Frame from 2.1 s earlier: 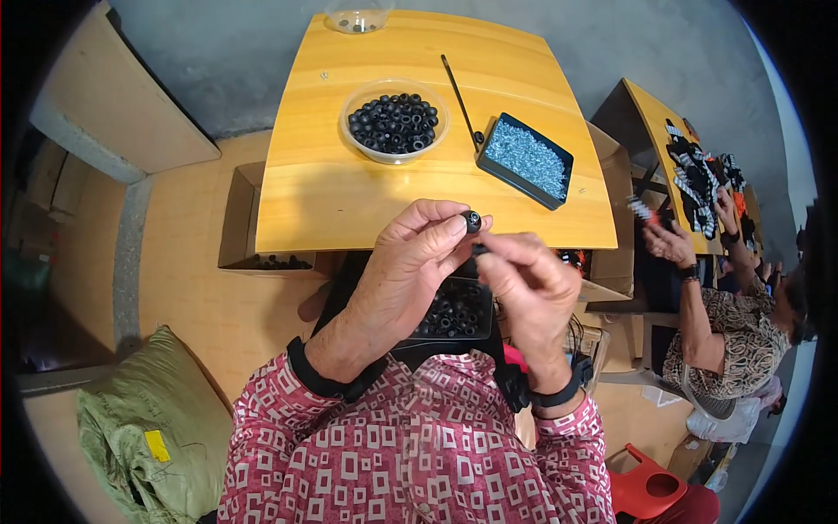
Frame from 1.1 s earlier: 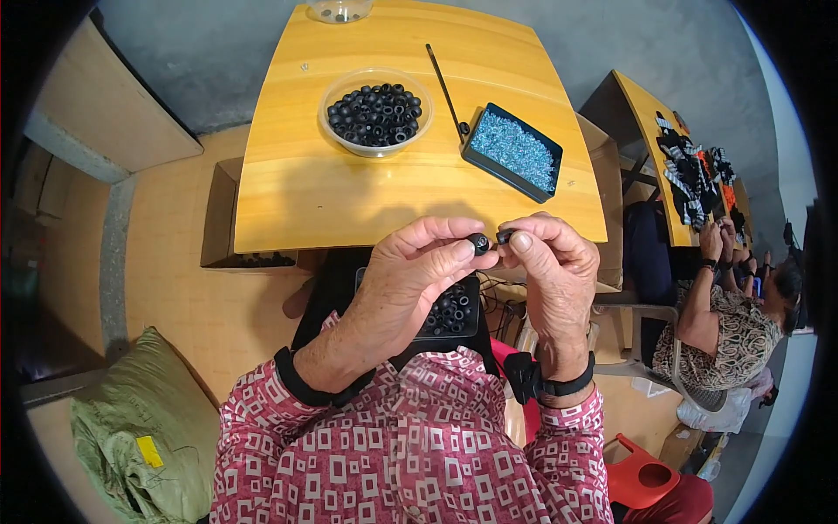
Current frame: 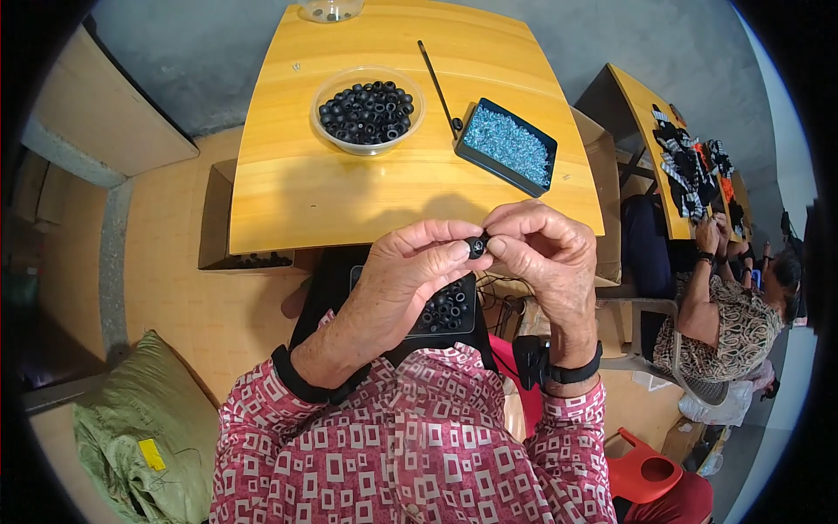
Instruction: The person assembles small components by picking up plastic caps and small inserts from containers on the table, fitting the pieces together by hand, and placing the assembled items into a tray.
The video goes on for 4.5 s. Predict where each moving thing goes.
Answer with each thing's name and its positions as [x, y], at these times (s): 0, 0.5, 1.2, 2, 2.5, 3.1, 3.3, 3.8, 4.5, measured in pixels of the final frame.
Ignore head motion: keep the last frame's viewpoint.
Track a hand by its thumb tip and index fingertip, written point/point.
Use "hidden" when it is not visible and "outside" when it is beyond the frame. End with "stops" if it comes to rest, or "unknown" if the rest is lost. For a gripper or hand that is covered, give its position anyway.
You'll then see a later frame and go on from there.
right hand: [496, 244]/[494, 233] [488, 250]/[488, 231] [497, 245]/[499, 225] [490, 242]/[488, 220] [492, 244]/[490, 225] [496, 247]/[494, 229] [494, 245]/[491, 227] [484, 248]/[478, 229] [467, 255]/[473, 226]

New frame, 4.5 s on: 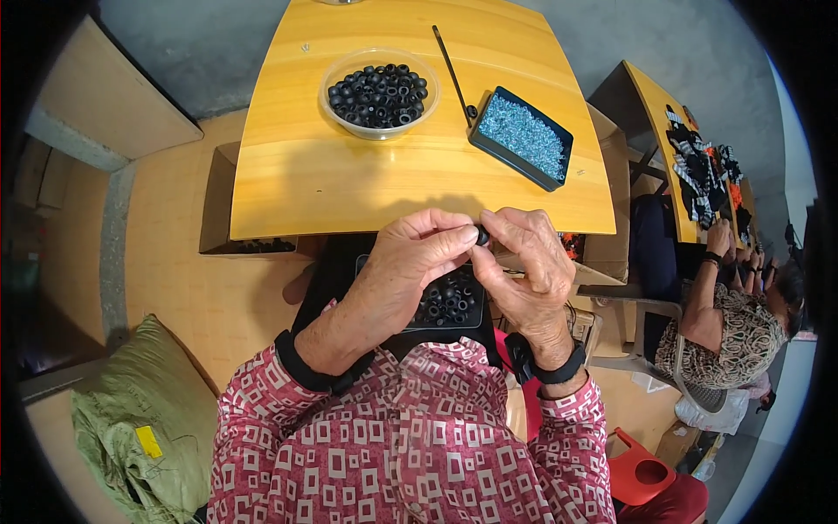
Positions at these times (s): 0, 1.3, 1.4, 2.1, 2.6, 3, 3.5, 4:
round black plastic cap: [481, 236] [486, 249] [488, 254] [478, 246] [475, 252] [474, 251] [479, 260] [477, 258]
left hand: [463, 228]/[472, 227] [472, 246]/[475, 222] [474, 248]/[477, 223] [470, 242]/[466, 192] [464, 255]/[453, 186] [466, 255]/[454, 184] [469, 258]/[459, 202] [467, 255]/[463, 209]
right hand: [481, 247]/[490, 217] [474, 268]/[491, 227] [479, 267]/[494, 229] [471, 266]/[491, 226] [487, 265]/[496, 236] [489, 259]/[496, 243] [478, 271]/[496, 248] [475, 267]/[489, 248]

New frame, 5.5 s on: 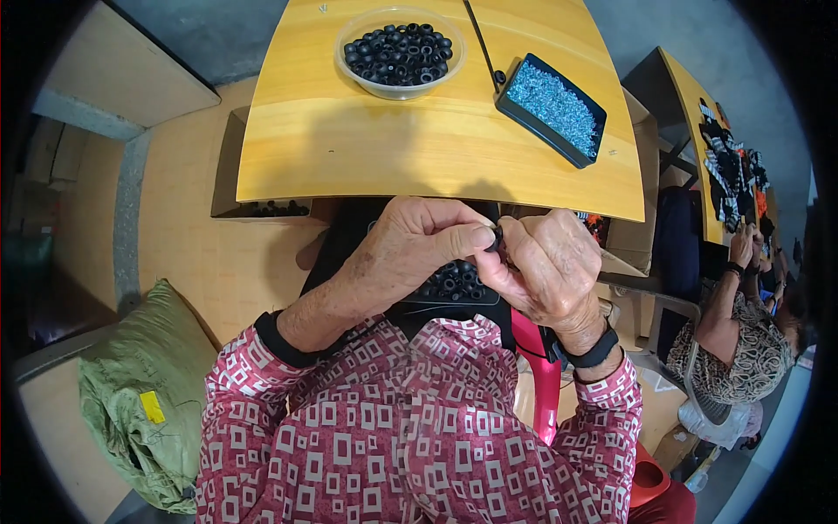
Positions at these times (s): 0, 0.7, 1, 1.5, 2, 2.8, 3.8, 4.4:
round black plastic cap: [494, 238] [503, 214] [444, 214] hidden hidden hidden hidden hidden
left hand: [488, 234]/[493, 243] [473, 195]/[493, 217] [427, 218]/[440, 212] [213, 165]/[218, 161] [222, 150]/[226, 134] [344, 155]/[357, 141] [366, 138]/[381, 130] [416, 148]/[418, 109]
right hand: [495, 239]/[507, 227] [493, 221]/[514, 199] [457, 248]/[467, 198] [532, 202]/[528, 178] [537, 80]/[541, 70] [452, 73]/[453, 68] [406, 57]/[402, 46] [436, 141]/[427, 121]

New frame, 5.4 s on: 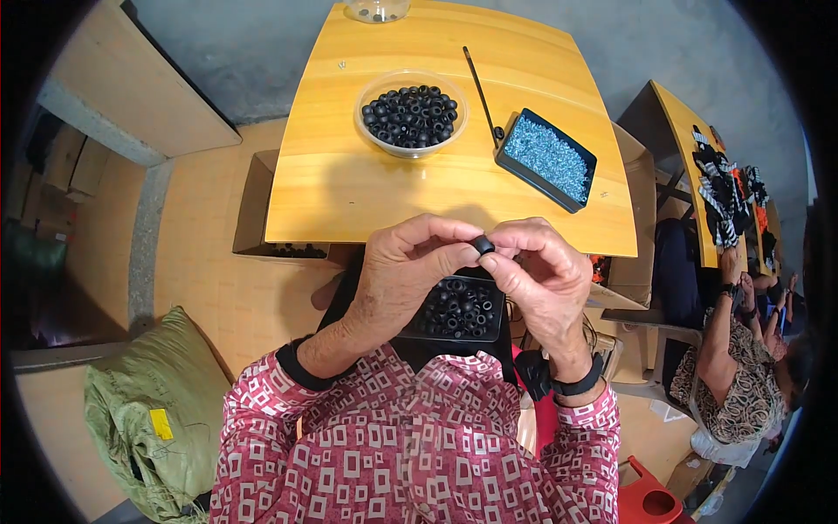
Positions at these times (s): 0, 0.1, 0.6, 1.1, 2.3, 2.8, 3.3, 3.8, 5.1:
round black plastic cap: [482, 245] [480, 248] [468, 256] [462, 254] [458, 247] [466, 248] [476, 240] [488, 252] [481, 262]
small metal spring: hidden hidden hidden hidden hidden [551, 148] [537, 183] [502, 247] [488, 261]
left hand: [469, 252]/[476, 238] [467, 252]/[475, 240] [459, 254]/[467, 249] [452, 253]/[460, 246] [449, 245]/[459, 239] [457, 248]/[465, 237] [466, 245]/[478, 230] [476, 257]/[486, 244] [470, 258]/[484, 241]
right hand: [487, 263]/[495, 241] [487, 264]/[494, 244] [479, 274]/[481, 252] [473, 271]/[476, 249] [540, 156]/[542, 150] [553, 152]/[557, 154] [544, 188]/[542, 177] [504, 260]/[508, 241] [504, 276]/[508, 255]

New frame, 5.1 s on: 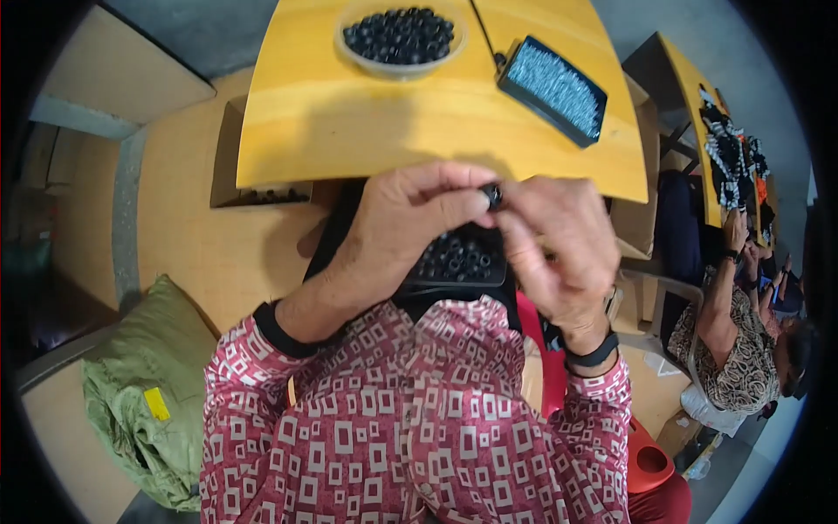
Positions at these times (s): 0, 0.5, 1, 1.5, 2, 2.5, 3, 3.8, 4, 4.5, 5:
round black plastic cap: [490, 196] [429, 178] [420, 170] [416, 166] [419, 168] [427, 175] [454, 202] [486, 224] [486, 225] [483, 224] [478, 220]
small metal spring: [498, 195] [435, 175] [426, 166] [422, 163] [427, 165] [434, 173] [461, 200] [492, 224] [493, 225] hidden hidden
small black plastic insert: hidden hidden hidden hidden hidden hidden [501, 209] [521, 223] [513, 226] [502, 225] [487, 219]
left hand: [477, 191]/[492, 173] [410, 177]/[432, 158] [402, 178]/[420, 151] [401, 173]/[419, 148] [406, 174]/[424, 151] [412, 182]/[431, 160] [442, 209]/[458, 183] [472, 237]/[486, 208] [472, 238]/[487, 206] [469, 237]/[485, 209] [465, 230]/[479, 206]
right hand: [517, 212]/[524, 187] [498, 233]/[498, 221] [442, 251]/[428, 240] [439, 247]/[436, 241] [411, 250]/[393, 236] [425, 245]/[409, 235] [508, 222]/[503, 184] [520, 240]/[528, 210] [514, 241]/[523, 211] [506, 240]/[510, 212] [487, 237]/[492, 207]

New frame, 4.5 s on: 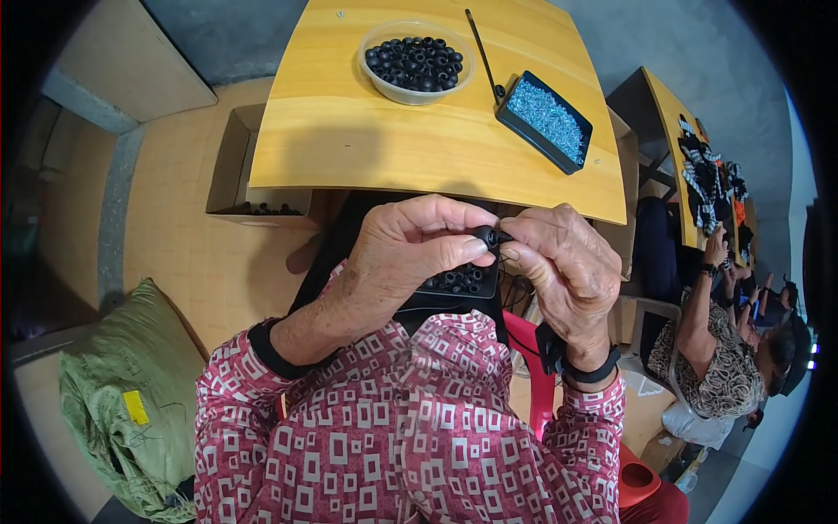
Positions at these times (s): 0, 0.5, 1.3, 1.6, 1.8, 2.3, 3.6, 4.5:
round black plastic cap: [484, 237] [480, 234] [474, 230] [470, 237] [470, 235] [482, 244] [492, 254] [483, 275]
left hand: [471, 248]/[487, 224] [467, 242]/[480, 221] [462, 233]/[473, 218] [463, 234]/[474, 228] [462, 229]/[475, 225] [468, 241]/[481, 233] [469, 240]/[485, 247] [475, 273]/[479, 280]
right hand: [506, 250]/[511, 226] [487, 249]/[494, 221] [478, 242]/[484, 209] [473, 254]/[475, 214] [471, 254]/[480, 209] [479, 255]/[493, 218] [486, 255]/[508, 240] [473, 278]/[489, 250]

